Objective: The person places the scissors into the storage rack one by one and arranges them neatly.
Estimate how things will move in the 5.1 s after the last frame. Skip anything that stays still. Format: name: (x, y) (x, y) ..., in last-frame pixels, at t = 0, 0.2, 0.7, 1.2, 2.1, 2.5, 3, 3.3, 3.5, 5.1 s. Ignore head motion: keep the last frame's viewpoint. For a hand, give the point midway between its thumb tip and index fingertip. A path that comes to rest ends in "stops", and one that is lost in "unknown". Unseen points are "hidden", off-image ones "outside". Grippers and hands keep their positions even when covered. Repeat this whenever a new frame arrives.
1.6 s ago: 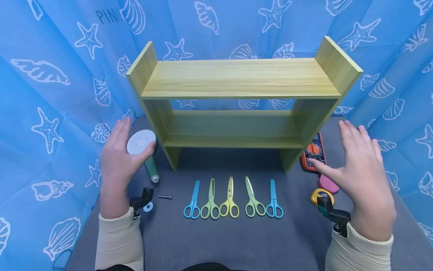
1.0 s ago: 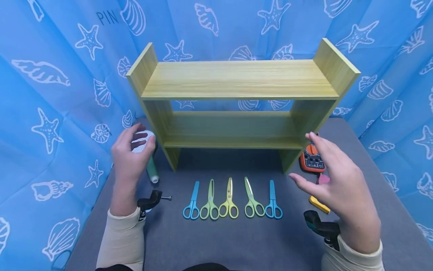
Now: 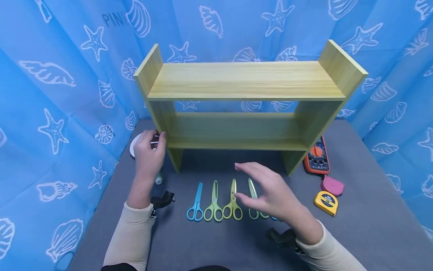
blue scissors: (279, 204) (279, 204) (279, 204) (279, 204) (277, 203) (283, 202) (297, 194) (309, 185) (317, 173) (210, 66)
right hand: (238, 181) (232, 185) (242, 199) (265, 202) (287, 212) (294, 213) (309, 204) (321, 195) (329, 184) (232, 73)

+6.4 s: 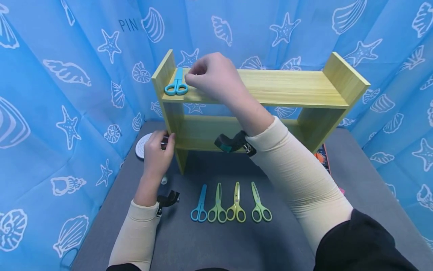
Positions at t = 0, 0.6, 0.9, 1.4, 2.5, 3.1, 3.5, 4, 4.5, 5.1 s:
light green scissors: (258, 204) (258, 204) (258, 204) (258, 204) (258, 204) (259, 204) (266, 205) (283, 197) (303, 182) (315, 139)
right hand: (193, 79) (230, 83) (264, 98) (294, 139) (282, 201) (271, 210) (278, 213) (297, 206) (319, 190) (332, 150)

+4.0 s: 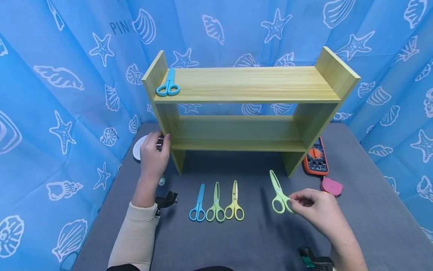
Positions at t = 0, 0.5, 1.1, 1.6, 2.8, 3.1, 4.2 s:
light green scissors: (279, 194) (298, 178) (306, 134) (278, 83) (194, 82) stops
right hand: (294, 202) (314, 186) (323, 144) (296, 92) (213, 87) (214, 79) (283, 124)

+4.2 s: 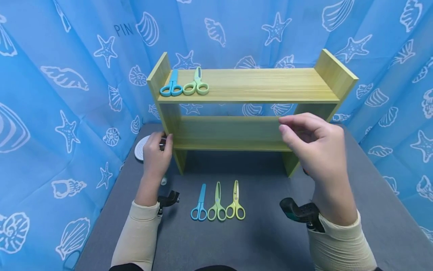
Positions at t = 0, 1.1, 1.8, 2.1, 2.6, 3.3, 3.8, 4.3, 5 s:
yellow scissors: (236, 202) (236, 202) (236, 201) (240, 202) (259, 196) (284, 176) (296, 139) (281, 83) (223, 78)
right hand: (284, 123) (258, 200) (246, 210) (253, 210) (271, 205) (300, 184) (313, 148) (299, 96) (240, 84)

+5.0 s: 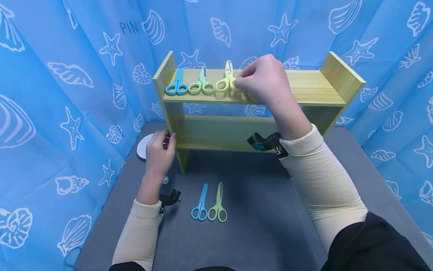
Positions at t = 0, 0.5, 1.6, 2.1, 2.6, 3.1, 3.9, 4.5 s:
light green scissors: (219, 204) (219, 204) (219, 204) (219, 204) (219, 204) (219, 204) (222, 206) (243, 201)
right hand: (246, 84) (247, 83) (287, 123) (274, 155) (247, 188) (231, 203) (235, 214) (258, 209)

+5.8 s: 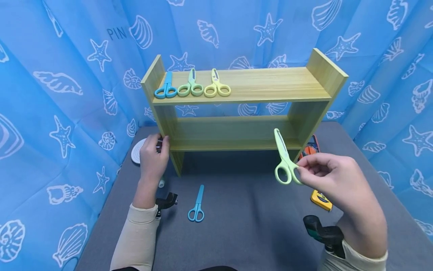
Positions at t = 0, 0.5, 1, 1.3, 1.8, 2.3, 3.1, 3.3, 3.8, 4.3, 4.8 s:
light green scissors: (286, 160) (285, 113) (260, 81) (246, 83) stops
right hand: (302, 171) (302, 122) (277, 87) (261, 88) (266, 80) (286, 102) (259, 164) (252, 172) (225, 191) (204, 208) (210, 213)

